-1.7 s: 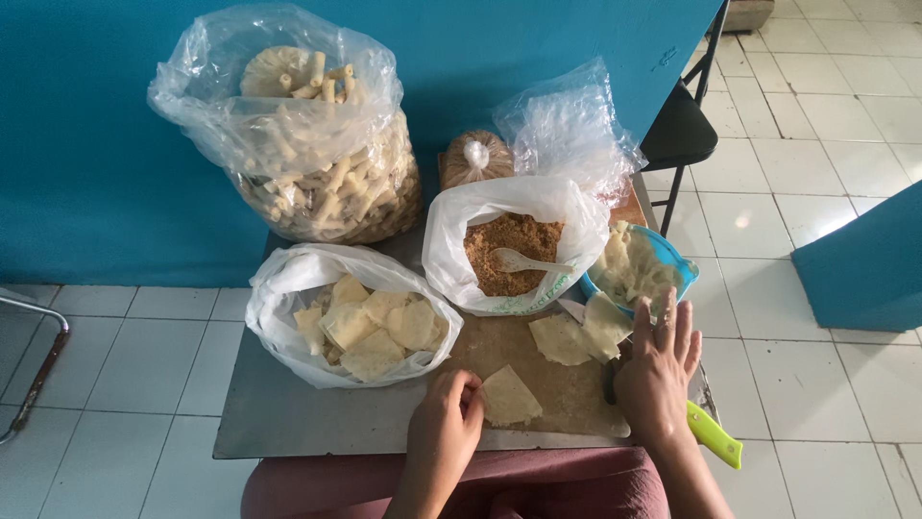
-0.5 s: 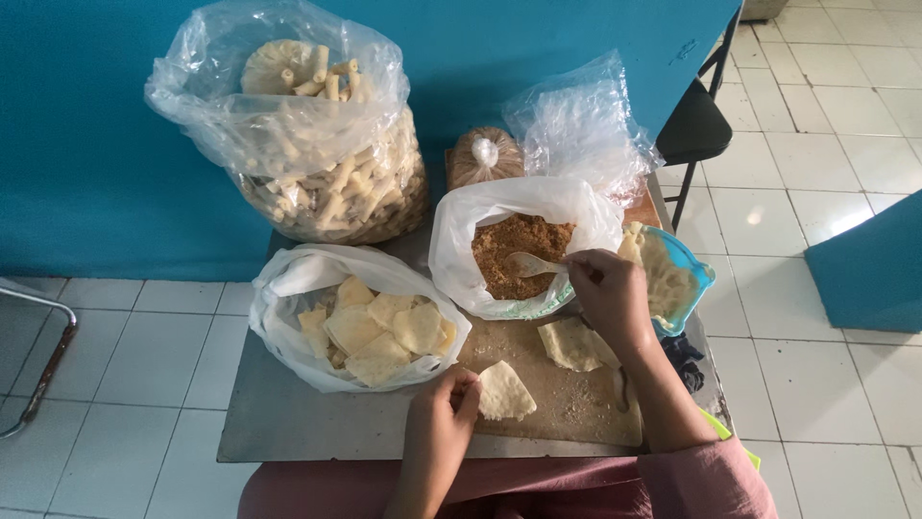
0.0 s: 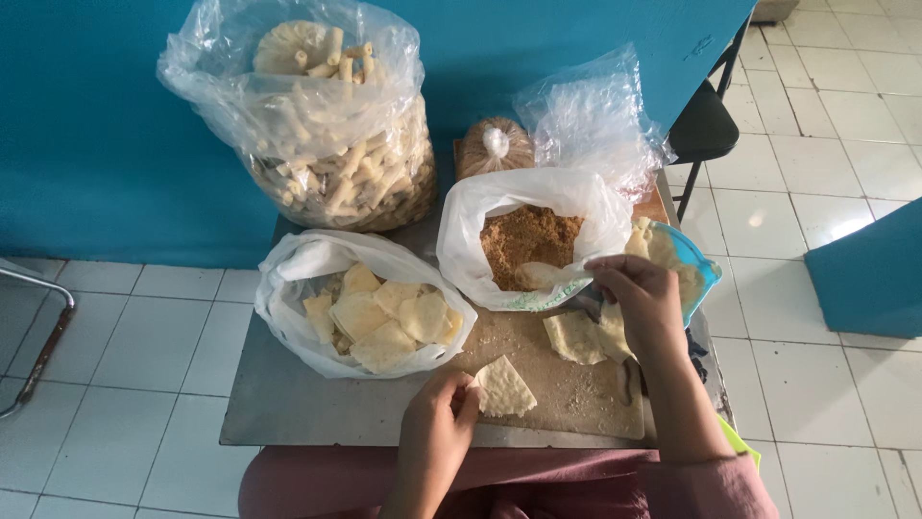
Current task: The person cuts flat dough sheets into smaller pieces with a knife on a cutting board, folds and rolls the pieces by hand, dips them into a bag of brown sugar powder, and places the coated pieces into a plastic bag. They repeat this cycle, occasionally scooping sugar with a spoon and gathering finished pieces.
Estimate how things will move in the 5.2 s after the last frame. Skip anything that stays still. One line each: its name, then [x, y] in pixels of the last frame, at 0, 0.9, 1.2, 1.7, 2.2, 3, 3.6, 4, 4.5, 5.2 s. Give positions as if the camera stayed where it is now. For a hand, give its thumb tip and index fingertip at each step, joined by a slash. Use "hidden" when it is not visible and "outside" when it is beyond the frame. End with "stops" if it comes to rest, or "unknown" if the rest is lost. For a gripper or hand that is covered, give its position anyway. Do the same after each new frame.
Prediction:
clear plastic spoon: [559, 272] [523, 408] [554, 265] [543, 263] stops
left hand: [476, 388]/[470, 390] [480, 392]/[478, 388] [491, 397]/[489, 389] [493, 399]/[491, 389] [491, 401]/[486, 390] [494, 421]/[492, 398] [485, 394]/[483, 388] [488, 389]/[475, 386] [473, 396]/[478, 379] [480, 436]/[478, 387]
right hand: [601, 273]/[591, 268] [567, 479]/[547, 437] [590, 275]/[587, 249] [527, 411]/[538, 400] [522, 399]/[526, 376] [511, 409]/[518, 404] [514, 401]/[512, 388] [512, 396]/[515, 387] [514, 404]/[515, 383] [523, 428]/[517, 376]

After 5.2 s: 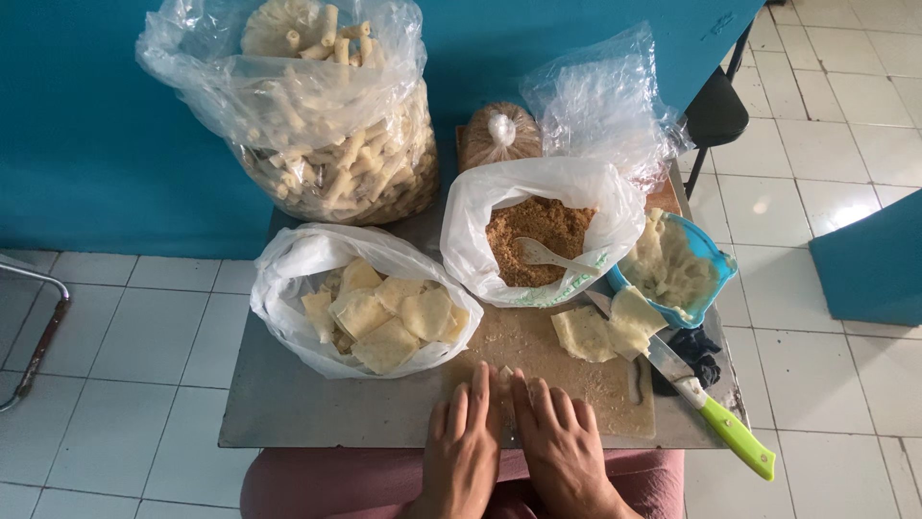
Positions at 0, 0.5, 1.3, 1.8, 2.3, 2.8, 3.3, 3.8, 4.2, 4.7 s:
square dough sheet: [504, 381] [506, 377] [507, 354] hidden hidden hidden hidden hidden hidden hidden
square dough sheet: hidden hidden hidden hidden [418, 269] [439, 272] [559, 307] [521, 353] [521, 353] [530, 365]
thin translucent dough sheet: hidden hidden hidden hidden hidden [424, 306] [447, 363] [504, 339] [369, 294] [365, 294]
left hand: [484, 432]/[482, 383] [483, 400]/[483, 338] [373, 356]/[370, 316] [362, 334]/[344, 315] [340, 346]/[329, 329] [422, 316]/[435, 297] [422, 328]/[445, 312] [482, 357]/[484, 329] [494, 360]/[488, 342] [508, 359]/[500, 330]
right hand: [528, 425]/[523, 372] [532, 411]/[525, 345] [498, 357]/[501, 343] outside [406, 279]/[412, 266] [446, 309]/[447, 297] [568, 330]/[570, 320] [551, 318]/[557, 303] [411, 318]/[393, 287] [664, 253]/[653, 234]

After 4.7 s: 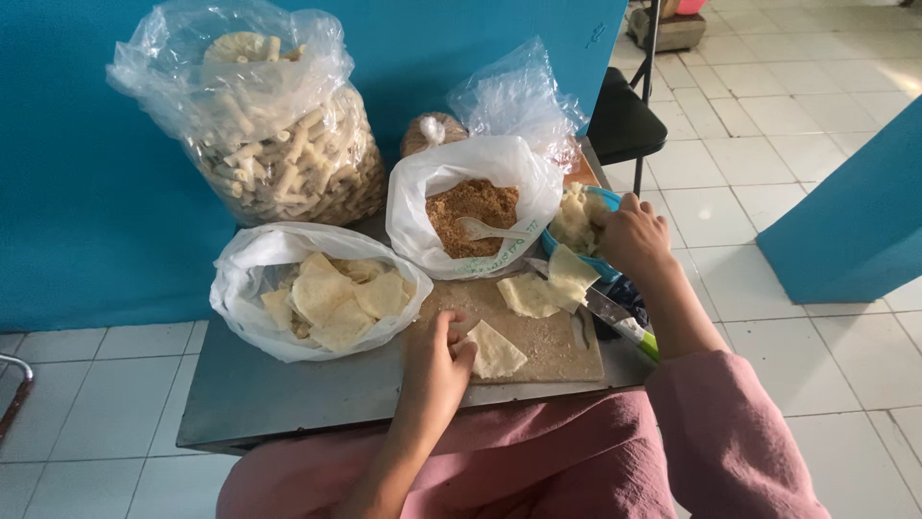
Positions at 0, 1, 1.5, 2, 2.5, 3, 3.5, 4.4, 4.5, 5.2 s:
clear plastic spoon: [491, 231] [491, 231] [491, 231] [491, 231] [491, 231] [487, 234] [490, 226] [517, 233] [521, 234] [524, 238]
left hand: [470, 344]/[459, 317] [459, 368]/[445, 359] [461, 369]/[445, 357] [465, 367]/[447, 358] [455, 362]/[451, 359] [457, 365]/[449, 346] [462, 364]/[453, 346] [459, 362]/[448, 336] stops
right hand: [604, 236]/[593, 222] [520, 361]/[483, 322] [528, 367]/[482, 332] [515, 369]/[469, 340] [581, 274]/[574, 247] [509, 233]/[507, 196] [523, 229]/[520, 197] [558, 222]/[562, 205] [556, 223]/[559, 205] [563, 228]/[566, 214]

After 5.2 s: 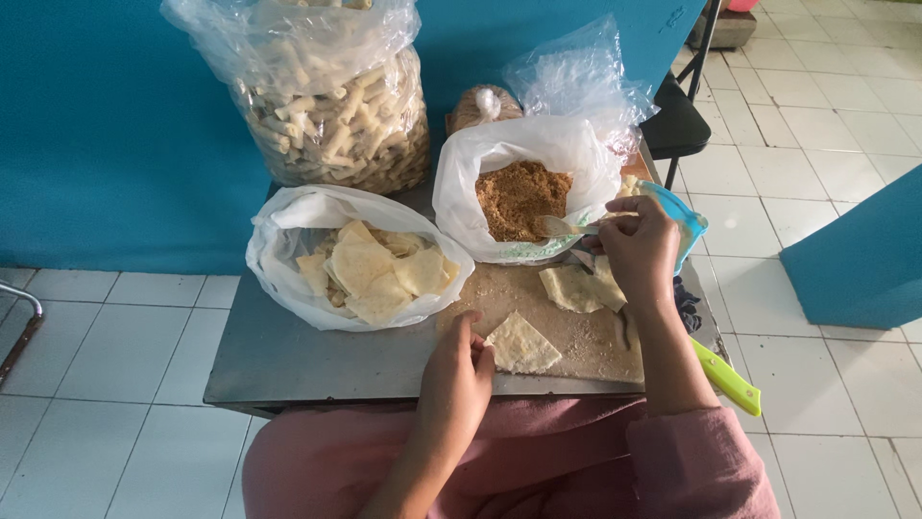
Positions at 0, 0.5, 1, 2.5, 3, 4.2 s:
clear plastic spoon: [569, 228] [570, 229] [573, 227] [539, 355] [552, 216] [546, 221]
left hand: [487, 348]/[477, 316] [487, 349]/[477, 316] [488, 349]/[478, 317] [494, 341]/[486, 303] [506, 347]/[499, 309] [503, 352]/[501, 340]
right hand: [607, 222]/[611, 207] [611, 226]/[615, 210] [608, 223]/[613, 207] [578, 403]/[574, 376] [575, 227]/[590, 212] [523, 338]/[522, 322]

